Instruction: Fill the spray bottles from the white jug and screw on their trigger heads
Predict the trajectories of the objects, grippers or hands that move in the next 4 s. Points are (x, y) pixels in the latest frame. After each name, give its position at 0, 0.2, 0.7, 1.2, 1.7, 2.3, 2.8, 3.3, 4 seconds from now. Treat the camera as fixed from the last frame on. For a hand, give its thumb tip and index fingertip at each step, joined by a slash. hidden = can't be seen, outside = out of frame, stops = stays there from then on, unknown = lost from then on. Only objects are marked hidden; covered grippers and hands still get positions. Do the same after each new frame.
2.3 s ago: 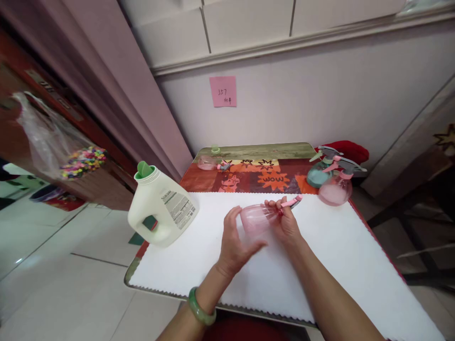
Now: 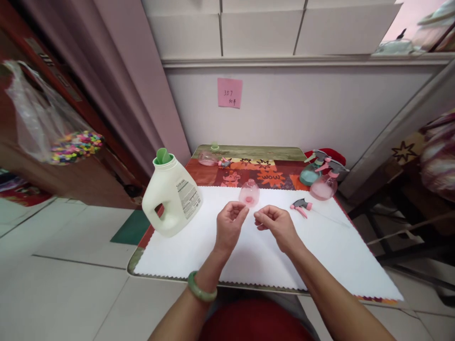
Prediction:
white jug with green spout: (171, 194) (171, 194) (171, 194) (173, 198) (174, 196) (176, 197) (180, 205) (196, 215) (191, 211)
left hand: (248, 208)/(244, 207) (244, 216)/(244, 213) (228, 233)/(223, 238) (167, 216)/(148, 212) (162, 208)/(157, 210) (163, 212)/(160, 211) (164, 210)/(159, 213) (184, 214)/(177, 209) (183, 232)/(173, 219)
right hand: (254, 214)/(257, 220) (241, 213)/(248, 222) (220, 241)/(231, 240) (213, 214)/(216, 212) (211, 215)/(210, 218) (212, 221)/(212, 223) (211, 221)/(214, 210) (210, 218)/(214, 197) (217, 210)/(217, 196)

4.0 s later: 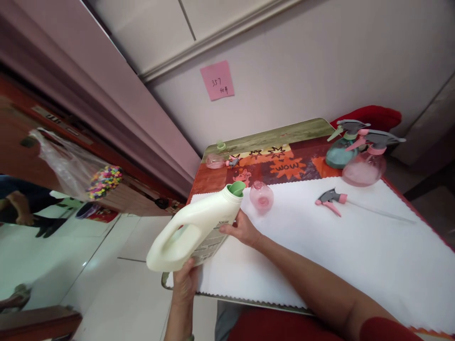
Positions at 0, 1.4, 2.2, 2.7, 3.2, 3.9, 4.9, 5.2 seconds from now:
white jug with green spout: (198, 228) (189, 214) (187, 212) (185, 211) stops
left hand: (191, 254)/(184, 238) (180, 234)/(164, 217) (181, 231)/(165, 212) (179, 231)/(162, 213) unknown
right hand: (219, 229)/(221, 208) (232, 206)/(234, 195) (233, 204)/(233, 196) stops

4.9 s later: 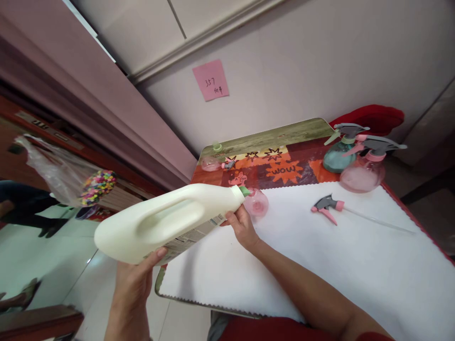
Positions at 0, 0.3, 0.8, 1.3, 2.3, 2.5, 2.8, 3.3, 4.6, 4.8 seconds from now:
white jug with green spout: (170, 224) (169, 224) (167, 224) (167, 224) (164, 227) (163, 227) (162, 228) (161, 229) (158, 231) (158, 231)
left hand: (166, 244)/(148, 222) (165, 245)/(148, 222) (164, 245)/(146, 221) (164, 244)/(146, 222) (162, 248)/(143, 227) (162, 247)/(143, 227) (161, 248)/(141, 227) (161, 249)/(141, 228) (158, 253)/(138, 230) (157, 254)/(137, 231)

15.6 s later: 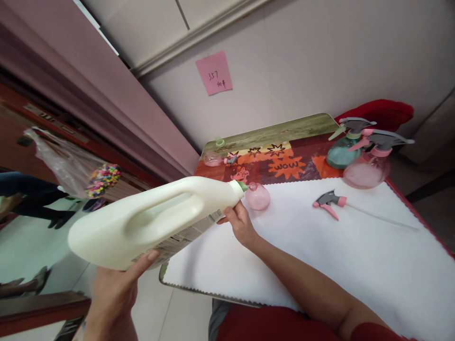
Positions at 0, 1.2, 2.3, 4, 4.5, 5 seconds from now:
white jug with green spout: (156, 222) (157, 220) (179, 208) (184, 201) stops
translucent pink spray bottle: (258, 197) (258, 197) (258, 197) (247, 197) (244, 201) (245, 204)
pink and grey trigger head with tube: (328, 201) (328, 201) (328, 201) (325, 181) (330, 109) (273, 154)
left hand: (156, 244)/(140, 223) (158, 242)/(141, 221) (204, 241)/(208, 236) (245, 210)/(239, 193) (228, 209)/(237, 194) (226, 210)/(240, 193)
right hand: (224, 208)/(223, 198) (224, 207)/(224, 197) (176, 220)/(182, 187) (314, 185)/(315, 183) (285, 128)/(292, 131) (248, 169)/(256, 167)

